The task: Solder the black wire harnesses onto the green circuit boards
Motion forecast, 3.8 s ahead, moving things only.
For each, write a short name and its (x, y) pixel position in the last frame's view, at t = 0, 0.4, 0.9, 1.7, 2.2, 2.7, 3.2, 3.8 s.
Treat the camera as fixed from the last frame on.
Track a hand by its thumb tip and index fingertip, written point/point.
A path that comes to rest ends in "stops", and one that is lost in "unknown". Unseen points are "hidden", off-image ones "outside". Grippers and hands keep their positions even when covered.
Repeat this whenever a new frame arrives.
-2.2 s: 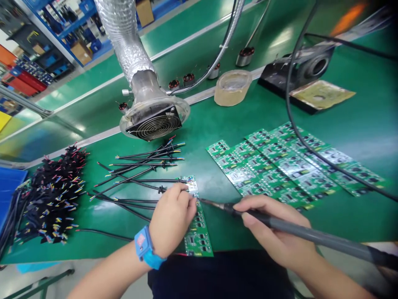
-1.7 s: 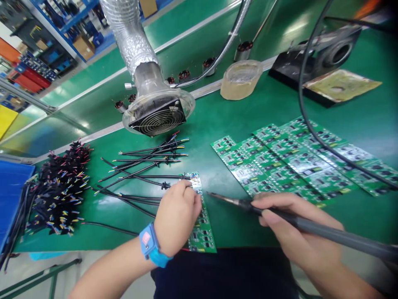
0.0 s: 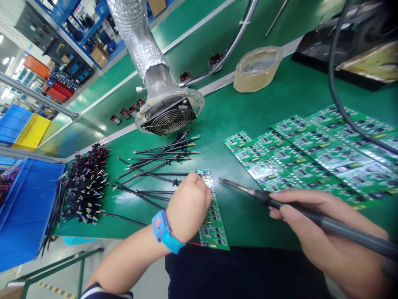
soldering iron: (311, 218) (300, 201) (316, 209) (318, 261) (313, 259) (317, 254) (313, 253) (307, 250)
black wire harness with multicolored leads: hidden hidden (155, 163) (166, 203) stops
left hand: (209, 189)/(207, 193) (208, 191)/(203, 186) (186, 159)/(184, 159) (214, 217)/(212, 219) (214, 217)/(213, 219) (215, 217)/(214, 219) (214, 215)/(215, 219) (215, 213)/(216, 217)
right hand: (280, 202)/(273, 198) (279, 200)/(273, 180) (283, 197)/(279, 179) (295, 248)/(282, 245) (292, 246)/(277, 241) (308, 248)/(294, 240) (294, 245)/(281, 240) (291, 244)/(277, 236)

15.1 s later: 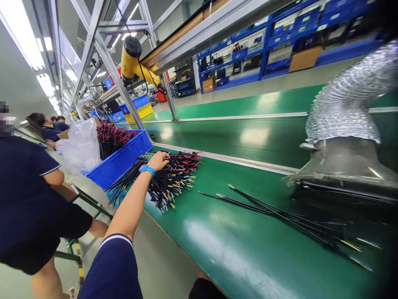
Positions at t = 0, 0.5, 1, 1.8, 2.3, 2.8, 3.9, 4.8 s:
black wire harness with red leads: hidden hidden hidden (269, 225) (312, 247) outside outside outside
left hand: (171, 161)/(170, 157) (173, 154)/(174, 147) (210, 147)/(210, 127) (299, 268)/(324, 267) outside outside outside outside

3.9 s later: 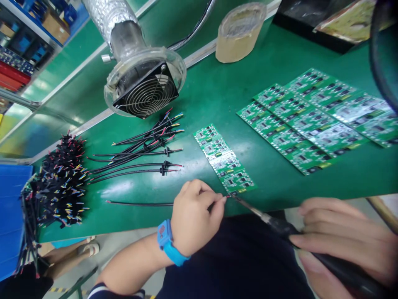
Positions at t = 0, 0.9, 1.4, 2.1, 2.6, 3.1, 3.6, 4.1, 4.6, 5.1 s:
soldering iron: hidden hidden hidden (300, 223) (303, 224) (297, 221) (296, 219) (289, 219) (298, 191) (290, 185)
black wire harness with red leads: (137, 172) (137, 172) (137, 172) (153, 185) (158, 193) (160, 193) (160, 193) (162, 195) (156, 196) (146, 201)
black wire harness with red leads: (137, 166) (137, 166) (137, 166) (137, 166) (137, 166) (137, 166) (137, 166) (137, 166) (137, 166) (152, 168)
left hand: (222, 198)/(225, 199) (223, 198)/(220, 204) (193, 184)/(190, 177) (210, 178)/(209, 179) (212, 178)/(210, 183) (213, 178)/(212, 183) (213, 178)/(213, 184) (213, 178)/(214, 184) (213, 178)/(211, 184) (196, 164)/(196, 163)

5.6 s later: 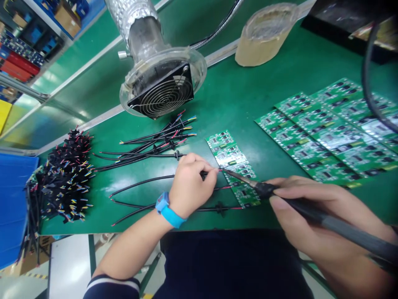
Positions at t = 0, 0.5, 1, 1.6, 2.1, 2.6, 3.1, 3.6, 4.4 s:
soldering iron: (308, 211) (303, 209) (299, 206) (296, 208) (306, 185) (294, 197) (275, 200) (271, 200) (266, 198)
green circuit board strip: (234, 167) (234, 167) (234, 167) (234, 167) (233, 173) (226, 181) stops
black wire harness with red leads: (164, 177) (165, 177) (165, 177) (164, 181) (160, 184) (138, 190) stops
black wire harness with red leads: (146, 156) (146, 156) (146, 156) (146, 156) (146, 156) (143, 157) (151, 162) stops
left hand: (216, 169)/(216, 176) (216, 169)/(217, 176) (216, 169)/(217, 176) (213, 167)/(213, 177) (213, 173)/(212, 180) (186, 155)/(185, 154) (199, 164)/(197, 168) stops
right hand: (268, 197)/(277, 195) (265, 195)/(271, 193) (266, 196)/(271, 194) (264, 195)/(268, 196) (262, 172)/(272, 162) (255, 176)/(259, 173) (240, 185)/(244, 183) (239, 184)/(243, 183) (235, 182)/(238, 180)

